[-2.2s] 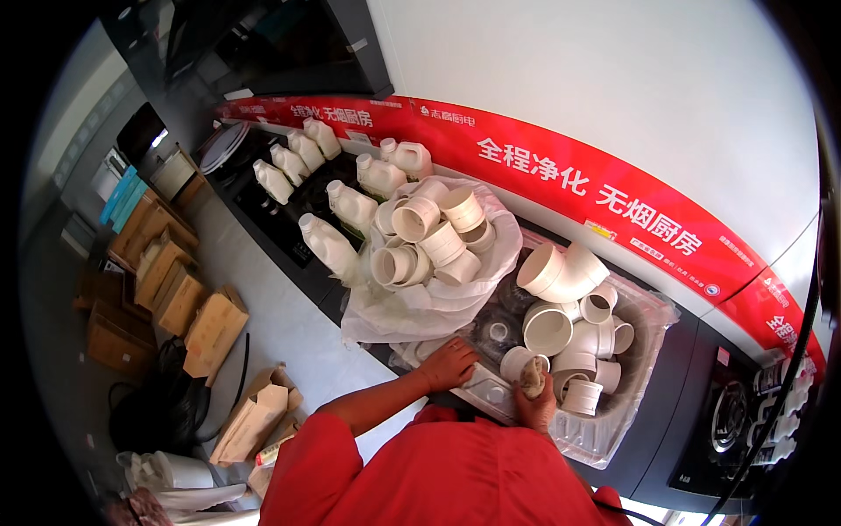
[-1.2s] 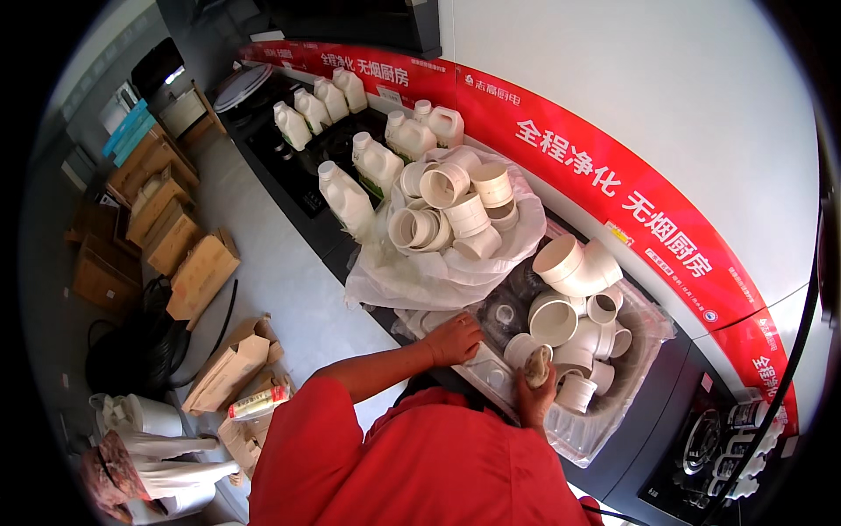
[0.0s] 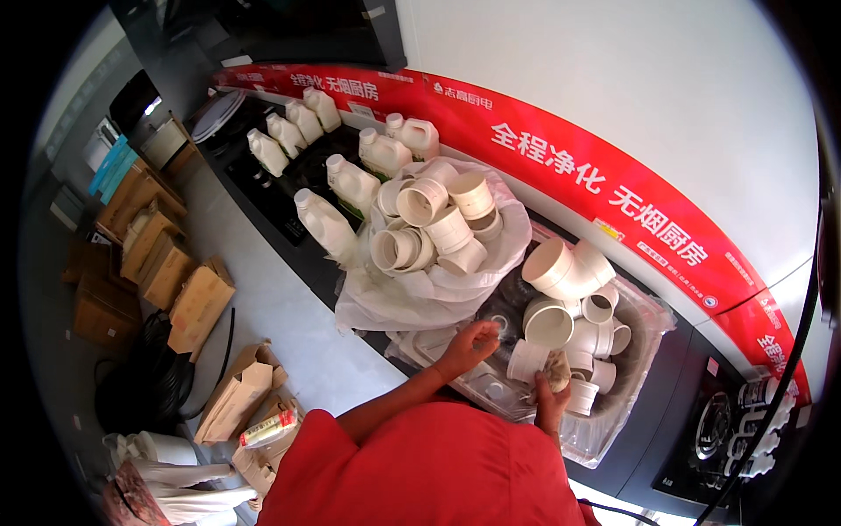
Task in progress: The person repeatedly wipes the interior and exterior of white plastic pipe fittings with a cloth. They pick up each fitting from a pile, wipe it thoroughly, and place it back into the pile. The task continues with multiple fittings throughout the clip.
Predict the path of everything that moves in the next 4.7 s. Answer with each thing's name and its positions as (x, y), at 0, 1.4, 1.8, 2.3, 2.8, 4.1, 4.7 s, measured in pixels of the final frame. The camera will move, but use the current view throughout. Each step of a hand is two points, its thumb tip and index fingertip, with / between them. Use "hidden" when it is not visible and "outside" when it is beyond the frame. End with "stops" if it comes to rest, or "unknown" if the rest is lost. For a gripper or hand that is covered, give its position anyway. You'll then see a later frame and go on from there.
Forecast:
white plastic pipe coupling: (528, 363) (509, 345) (518, 361) (518, 369) (512, 367) (505, 354) (505, 361)
beige wiping cloth: (557, 370) (549, 356) (546, 378) (550, 394) (520, 401) (516, 380) (513, 389)
left hand: (497, 347)/(497, 326) (511, 353)/(514, 304) (519, 375)/(528, 325) (512, 376)/(522, 332) (513, 353)/(521, 335) (496, 340)/(510, 327) (500, 346)/(511, 328)
right hand: (538, 375)/(554, 362) (549, 352)/(530, 338) (529, 370)/(527, 351) (565, 375)/(534, 356) (500, 404)/(502, 379) (487, 379)/(492, 357) (481, 387)/(487, 362)

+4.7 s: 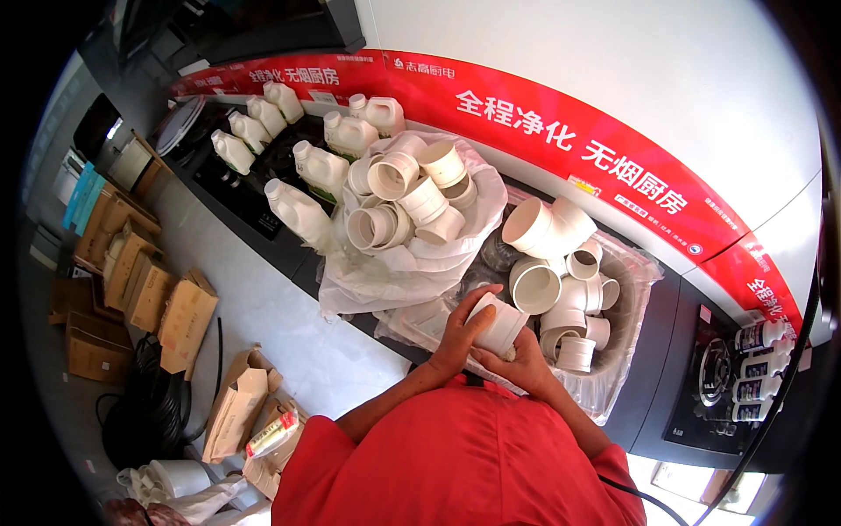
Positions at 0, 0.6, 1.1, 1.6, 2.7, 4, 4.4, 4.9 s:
white plastic pipe coupling: (498, 325) (492, 335) (497, 328) (493, 328) (501, 333) (501, 340) (491, 338) (485, 313)
beige wiping cloth: (510, 352) (497, 362) (527, 333) (515, 335) (523, 351) (518, 355) (502, 367) (515, 328)
left hand: (490, 310)/(498, 291) (485, 307)/(496, 302) (487, 311)/(498, 299) (484, 315)/(488, 298) (492, 310)/(499, 302) (491, 314)/(505, 312) (480, 306)/(497, 311) (479, 306)/(478, 278)
right hand: (477, 354)/(480, 328) (470, 368)/(476, 336) (510, 332)/(521, 320) (507, 353)/(512, 315) (518, 348)/(512, 327) (500, 369)/(499, 338) (494, 373)/(490, 346) (491, 342)/(491, 313)

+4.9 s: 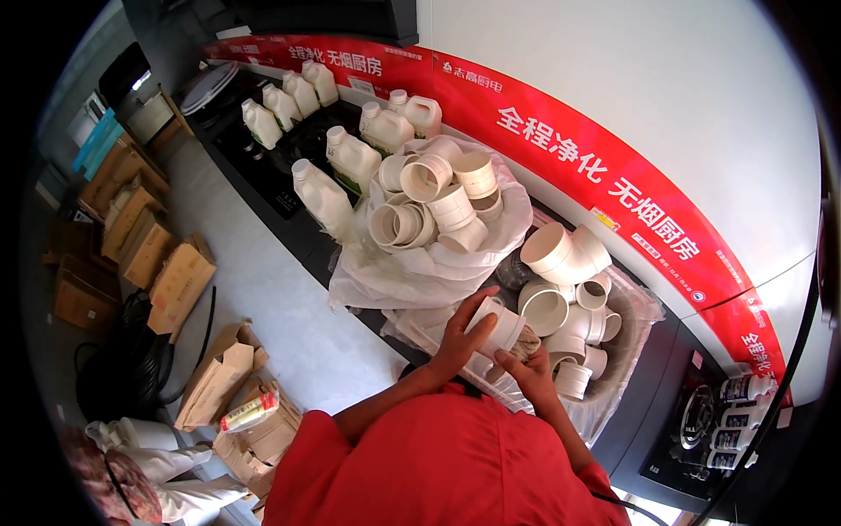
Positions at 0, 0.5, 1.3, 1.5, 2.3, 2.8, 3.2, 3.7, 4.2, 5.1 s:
white plastic pipe coupling: (497, 327) (493, 336) (488, 333) (495, 326) (486, 343) (495, 323) (490, 339) (502, 328) (496, 328) (491, 341)
beige wiping cloth: (523, 346) (505, 359) (499, 357) (520, 341) (490, 367) (517, 347) (495, 362) (515, 355) (514, 347) (499, 356)
left hand: (492, 320)/(494, 293) (486, 313)/(497, 306) (481, 311)/(491, 297) (484, 313)/(492, 287) (481, 312)/(493, 309) (493, 315)/(500, 286) (488, 314)/(497, 306) (499, 310)/(510, 294) (492, 315)/(503, 295) (495, 305)/(512, 311)
right hand: (498, 356)/(502, 328) (485, 368)/(488, 341) (480, 365)/(483, 337) (494, 354)/(493, 330) (477, 379)/(477, 348) (488, 361)/(489, 333) (478, 373)/(479, 345) (485, 371)/(486, 341) (484, 363)/(487, 331) (492, 375)/(490, 355)

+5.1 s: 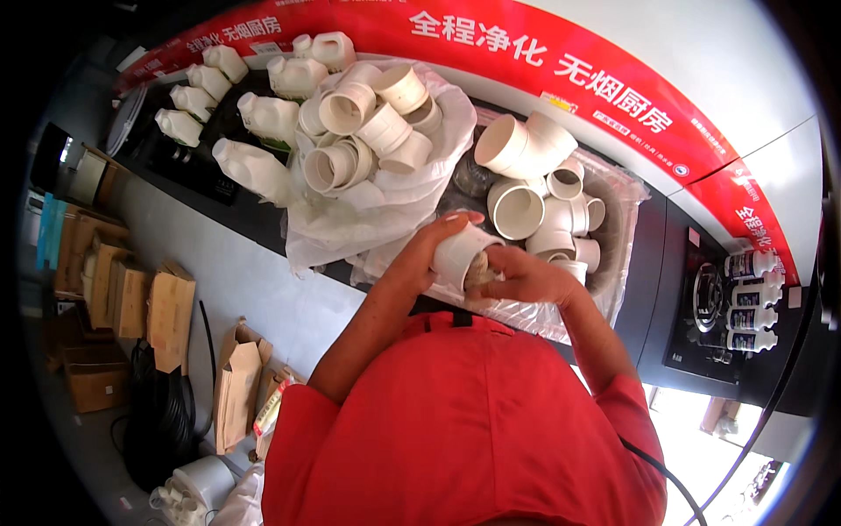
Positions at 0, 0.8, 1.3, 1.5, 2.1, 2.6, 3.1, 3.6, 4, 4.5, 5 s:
white plastic pipe coupling: (465, 258) (461, 235) (465, 238) (469, 245) (477, 259) (461, 279) (442, 256) (417, 260) (407, 248) (398, 250) (416, 238)
beige wiping cloth: (478, 272) (526, 217) (498, 240) (495, 252) (500, 276) (474, 299) (476, 261) (435, 276) (443, 256) (419, 268) (443, 251)
left hand: (458, 218)/(480, 219) (437, 211)/(449, 199) (442, 213)/(455, 205) (455, 216)/(466, 209) (468, 245)/(478, 228) (450, 250)/(462, 240) (438, 247)/(435, 212) (403, 231)/(423, 224) (402, 249)/(403, 200) (384, 225)/(405, 211) (393, 221)/(410, 204)
right hand: (476, 296)/(468, 273) (503, 234)/(528, 203) (479, 250)/(492, 220) (478, 272)/(479, 242) (478, 296)/(474, 266) (459, 316)/(450, 283) (448, 281)/(442, 257) (418, 294)/(409, 258) (414, 274)/(411, 242) (395, 286)/(393, 256) (413, 268)/(414, 237)

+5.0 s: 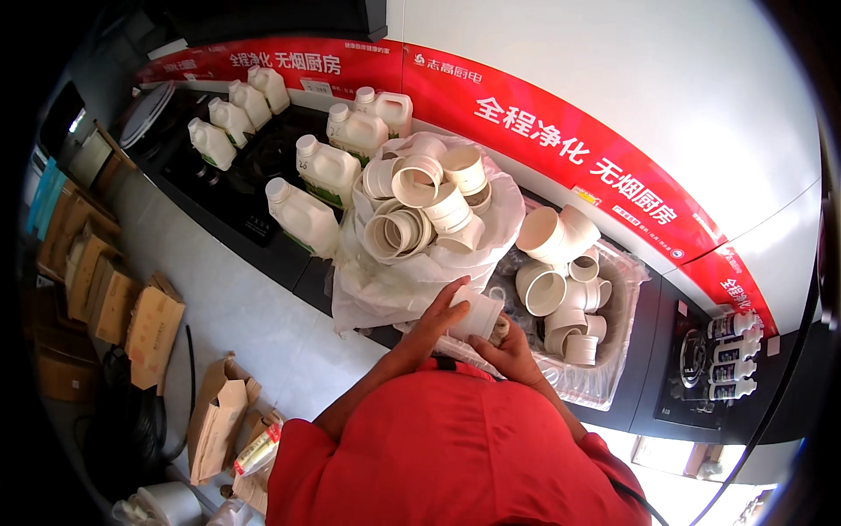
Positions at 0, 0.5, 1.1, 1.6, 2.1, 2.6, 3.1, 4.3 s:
white plastic pipe coupling: (476, 316) (489, 304) (481, 307) (469, 309) (458, 308) (453, 294) (460, 288) (451, 289)
beige wiping cloth: (499, 329) (513, 320) (507, 318) (498, 318) (473, 329) (477, 312) (485, 302) (476, 306)
left hand: (459, 299)/(468, 283) (471, 309)/(470, 300) (464, 302)/(465, 278) (468, 299)/(470, 275) (449, 281)/(461, 274) (446, 278)/(455, 262) (452, 280)/(457, 253) (444, 269)/(452, 252)
right hand: (472, 342)/(473, 314) (485, 323)/(489, 300) (476, 327)/(480, 303) (471, 329)/(470, 305) (456, 342)/(454, 307) (455, 328)/(449, 302) (460, 321)/(457, 293) (452, 326)/(447, 292)

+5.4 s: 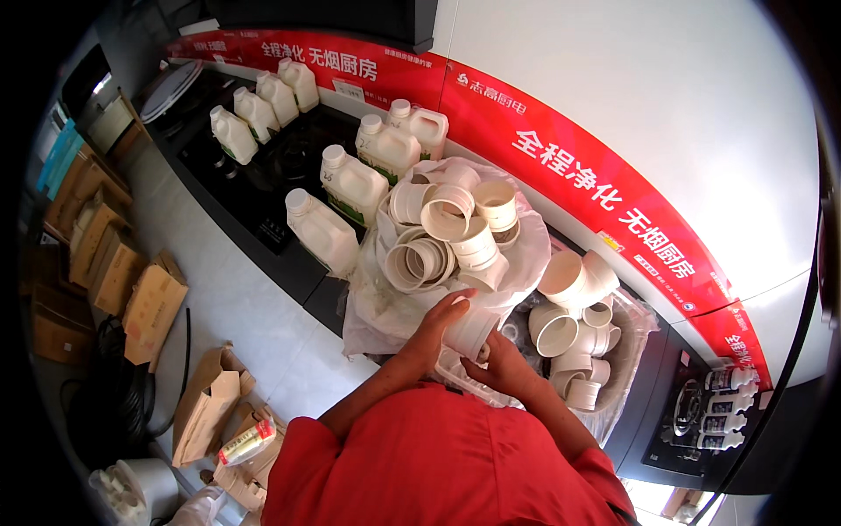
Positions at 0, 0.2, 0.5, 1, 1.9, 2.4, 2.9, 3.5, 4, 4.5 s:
white plastic pipe coupling: (470, 329) (475, 324) (468, 331) (475, 320) (471, 332) (468, 336) (488, 324) (476, 344) stops
beige wiping cloth: (484, 354) (503, 335) (485, 352) (501, 334) (489, 347) (485, 353) (519, 331) (506, 351) (499, 355) (487, 369)
left hand: (463, 305)/(475, 292) (473, 318)/(475, 284) (464, 308)/(474, 294) (470, 312)/(473, 282) (465, 307)/(480, 298) (463, 320)/(473, 308) (416, 360)/(429, 349) (461, 363)/(458, 326) (469, 353)/(466, 314) (468, 331)/(475, 318)
right hand: (466, 362)/(465, 334) (472, 357)/(471, 327) (461, 367)/(462, 332) (468, 355)/(470, 325) (492, 352)/(474, 333) (465, 368)/(468, 334) (492, 344)/(492, 323) (481, 366)/(481, 340) (474, 369)/(474, 343) (465, 383)/(465, 351)

